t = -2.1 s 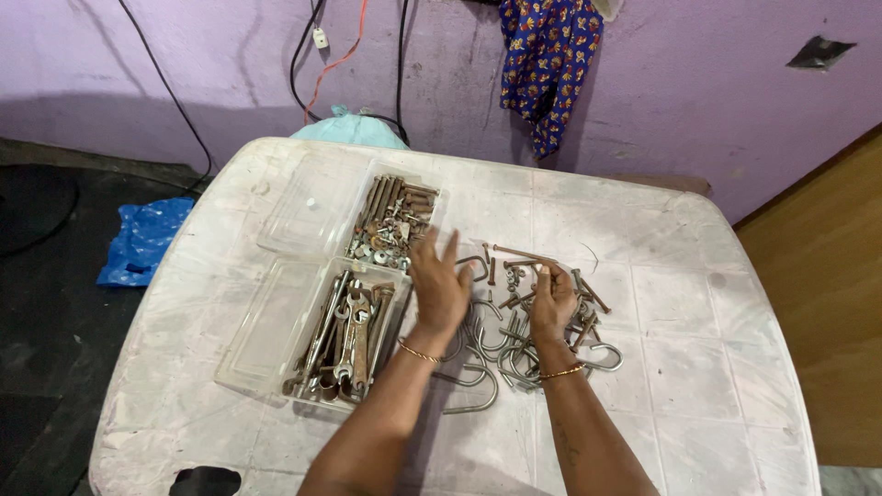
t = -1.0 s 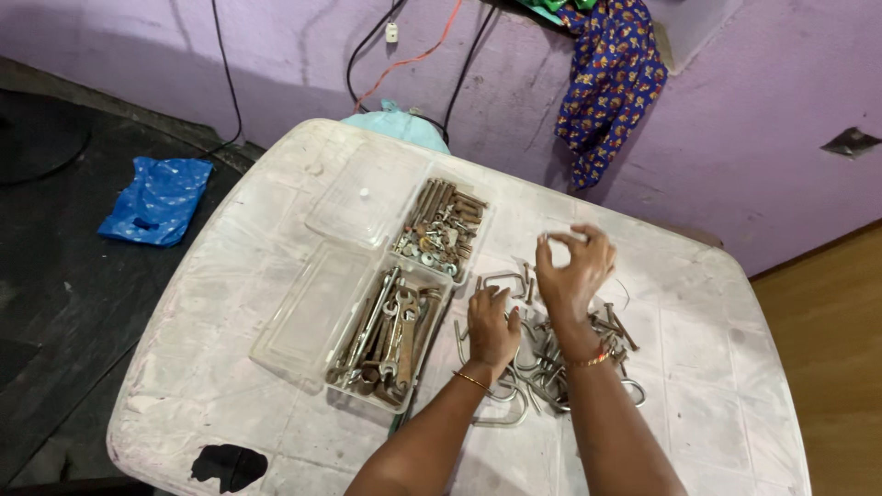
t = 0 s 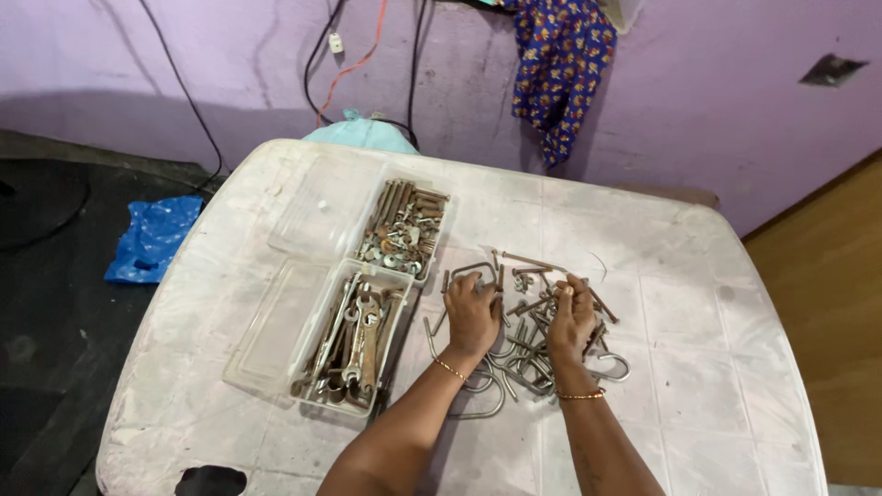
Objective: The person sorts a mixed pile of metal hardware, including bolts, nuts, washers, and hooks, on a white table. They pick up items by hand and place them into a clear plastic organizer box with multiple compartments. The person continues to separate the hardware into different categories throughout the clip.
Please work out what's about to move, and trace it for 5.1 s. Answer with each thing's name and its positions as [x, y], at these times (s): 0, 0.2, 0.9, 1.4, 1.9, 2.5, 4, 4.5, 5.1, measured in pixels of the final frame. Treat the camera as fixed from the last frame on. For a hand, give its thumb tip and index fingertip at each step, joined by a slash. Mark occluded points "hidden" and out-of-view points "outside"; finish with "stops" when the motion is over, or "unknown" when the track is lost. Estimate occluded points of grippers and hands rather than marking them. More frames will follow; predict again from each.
small metal washer: hidden hidden [486, 265] [407, 198] hidden hidden hidden hidden hidden
small metal nut: hidden hidden hidden hidden hidden hidden hidden [531, 261] [428, 201]
left hand: [499, 303]/[495, 288] [502, 292]/[505, 285] [512, 285]/[510, 282] [448, 225]/[436, 198] [505, 310]/[502, 294] [500, 307]/[495, 294] [532, 280]/[541, 272] [537, 277]/[535, 275] [469, 228]/[450, 194]
right hand: [568, 292]/[569, 279] [567, 293]/[573, 279] [566, 294]/[574, 281] [562, 291]/[571, 279] [537, 287]/[542, 278] [520, 288]/[523, 281] [573, 295]/[577, 284] stops

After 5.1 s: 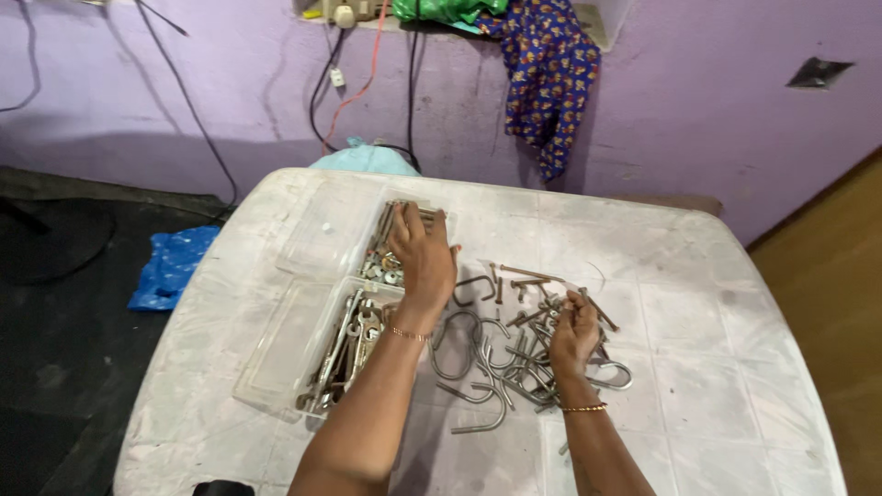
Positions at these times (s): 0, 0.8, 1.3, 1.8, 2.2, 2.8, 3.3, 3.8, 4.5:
small metal nut: hidden [543, 293] [442, 213] hidden hidden hidden hidden hidden hidden
left hand: [457, 245]/[439, 213] [494, 330]/[487, 312] [497, 333]/[490, 315] [495, 330]/[489, 314] [518, 304]/[510, 301] [525, 302]/[510, 295] [439, 261]/[410, 229] [495, 338]/[476, 310] [489, 336]/[472, 309]
right hand: [567, 302]/[568, 293] [536, 302]/[542, 300] [439, 216]/[448, 192] [547, 276]/[559, 262] [578, 310]/[583, 298] [579, 308]/[581, 300] [577, 309]/[578, 300] [544, 318]/[550, 311] [540, 319]/[549, 323]

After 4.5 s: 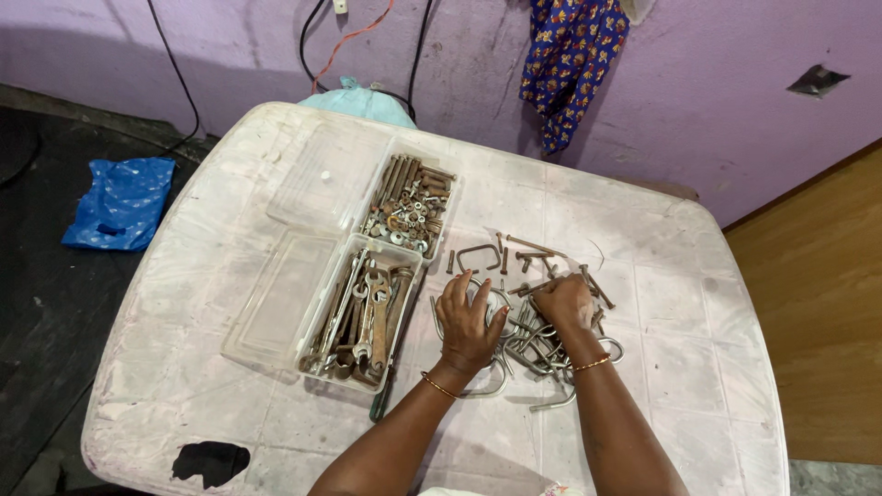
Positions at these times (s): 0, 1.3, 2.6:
left hand: [504, 309]/[486, 282] [505, 314]/[491, 287] [530, 253]/[528, 257]
right hand: [540, 294]/[548, 298] [602, 299]/[640, 279] [636, 325]/[636, 311]

